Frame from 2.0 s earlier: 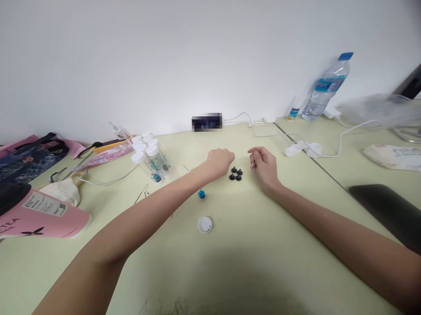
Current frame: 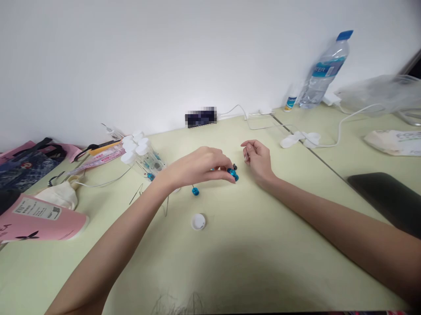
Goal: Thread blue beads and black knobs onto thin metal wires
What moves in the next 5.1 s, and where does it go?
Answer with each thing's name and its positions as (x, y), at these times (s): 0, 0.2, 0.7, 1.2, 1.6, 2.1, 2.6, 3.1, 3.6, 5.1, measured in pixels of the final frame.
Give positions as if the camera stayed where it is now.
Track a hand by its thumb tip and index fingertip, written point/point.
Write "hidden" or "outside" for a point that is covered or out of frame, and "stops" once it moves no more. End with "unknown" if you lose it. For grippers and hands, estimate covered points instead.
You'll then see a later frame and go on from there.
silver hex key: (247, 153) (246, 155) (235, 172) (216, 207) (204, 222) (200, 207) (200, 208) (199, 209) (197, 211) (197, 219)
blue bead: (233, 174) (235, 187) (195, 207) (196, 210) (191, 209) (186, 212) (188, 214) (188, 212) (187, 212) hidden
left hand: (235, 179)/(230, 177) (237, 193)/(234, 190) (197, 216)/(203, 202) (198, 216)/(205, 204) (195, 211)/(196, 206) (194, 217)/(194, 210) (195, 219)/(193, 215) (195, 218)/(194, 212) (195, 218)/(193, 212) (184, 230)/(198, 221)
right hand: (246, 143)/(242, 147) (246, 143)/(242, 147) (232, 156)/(231, 168) (211, 195)/(213, 207) (205, 208)/(201, 210) (206, 203)/(205, 202) (206, 206)/(210, 213) (204, 208)/(210, 217) (202, 209)/(209, 220) (199, 213)/(203, 237)

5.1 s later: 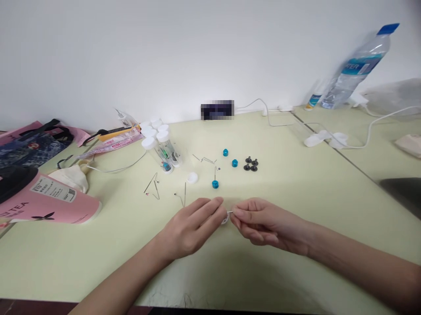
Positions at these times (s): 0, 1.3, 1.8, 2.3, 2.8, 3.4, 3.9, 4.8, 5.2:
silver hex key: (230, 213) (229, 214) (232, 209) (233, 209) (232, 191) (239, 180) (264, 153) (226, 211) (224, 216)
blue bead: hidden hidden hidden hidden hidden (213, 199) (226, 189) (244, 174) (244, 174)
white cap holding tiny screws: (225, 219) (225, 219) (225, 219) (225, 219) (225, 219) (225, 219) (225, 219) (216, 209) (218, 211)
left hand: (213, 223)/(231, 215) (215, 220)/(227, 214) (212, 216)/(222, 209) (215, 214)/(224, 209) (217, 211)/(223, 212) (218, 204)/(225, 199) (247, 183)/(245, 184) (216, 217)/(220, 209) (217, 220)/(225, 209)
right hand: (233, 206)/(237, 232) (232, 210)/(232, 229) (238, 191)/(237, 227) (238, 207)/(225, 216) (245, 195)/(235, 197) (246, 178)/(244, 191) (271, 155)/(261, 163) (241, 210)/(232, 212) (241, 214)/(233, 218)

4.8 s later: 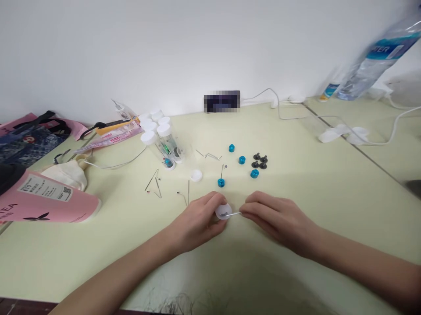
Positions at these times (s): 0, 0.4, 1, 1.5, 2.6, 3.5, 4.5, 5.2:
silver hex key: (234, 214) (231, 218) (231, 213) (231, 215) (231, 212) (231, 212) (234, 211) (243, 186)
left hand: (223, 219)/(228, 211) (224, 223)/(233, 211) (225, 220)/(232, 213) (225, 219)/(230, 214) (226, 219)/(232, 213) (227, 219)/(228, 213) (233, 225)/(226, 209) (224, 185)/(227, 179)
right hand: (251, 213)/(241, 214) (251, 217)/(242, 220) (250, 215)/(242, 219) (251, 215)/(242, 221) (250, 214)/(242, 220) (248, 215)/(246, 225) (245, 206)/(243, 212) (252, 191)/(255, 194)

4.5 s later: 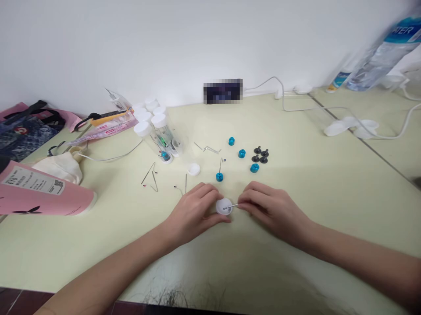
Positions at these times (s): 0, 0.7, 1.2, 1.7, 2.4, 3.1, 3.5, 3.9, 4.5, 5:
silver hex key: (232, 207) (243, 181) (242, 186) (240, 187) (241, 185) (239, 189) (239, 190) (237, 189) (235, 184) (237, 186)
blue bead with bent wire: (219, 177) (222, 176) (226, 185) (223, 181) (226, 182) (228, 188) (229, 189) (226, 187) (220, 179) (220, 181)
left hand: (231, 221)/(224, 205) (223, 180)/(226, 173) (232, 191)/(231, 184) (229, 188)/(231, 178) (229, 184)/(231, 180) (231, 188)/(235, 187) (231, 189)/(235, 188) (231, 193)/(235, 188) (227, 182)/(230, 184) (228, 183)/(231, 186)
right hand: (244, 201)/(242, 208) (252, 186)/(255, 190) (257, 187)/(255, 193) (253, 188)/(253, 194) (253, 187)/(254, 194) (252, 192)/(252, 199) (252, 194)/(250, 201) (247, 192)/(248, 201) (247, 192)/(241, 188) (247, 187)/(246, 188)

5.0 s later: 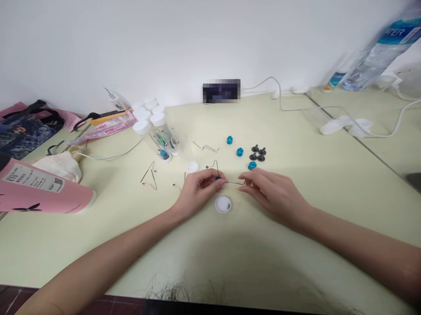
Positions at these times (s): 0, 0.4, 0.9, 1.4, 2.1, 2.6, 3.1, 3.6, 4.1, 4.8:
right hand: (244, 184)/(243, 184) (249, 186)/(244, 191) (244, 184)/(240, 190) (247, 185)/(237, 185) (249, 185)/(241, 187) (244, 184)/(239, 187) (247, 182)/(236, 182) (243, 184)/(235, 187) (243, 182)/(237, 190) (244, 184)/(235, 181)

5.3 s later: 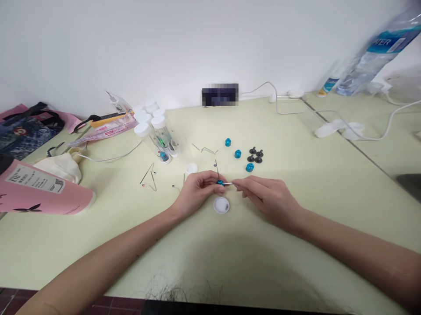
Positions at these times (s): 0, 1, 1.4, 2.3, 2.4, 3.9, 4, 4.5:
silver hex key: (228, 184) (230, 185) (230, 182) (229, 171) (225, 164) hidden (285, 158) hidden
black knob: (259, 160) (259, 160) (259, 160) hidden hidden (260, 163) (268, 156) hidden
left hand: (226, 187)/(228, 183) (226, 185)/(228, 185) (226, 183)/(226, 185) (217, 171)/(219, 175) (219, 172)/(220, 177) (223, 185)/(223, 175) (222, 183)/(220, 175) (219, 179)/(216, 174)
right hand: (248, 187)/(234, 187) (238, 186)/(235, 198) (245, 189)/(230, 185) (243, 173)/(243, 177) (238, 163)/(240, 169) (262, 159)/(261, 160) (269, 153)/(270, 158) (234, 185)/(226, 193)

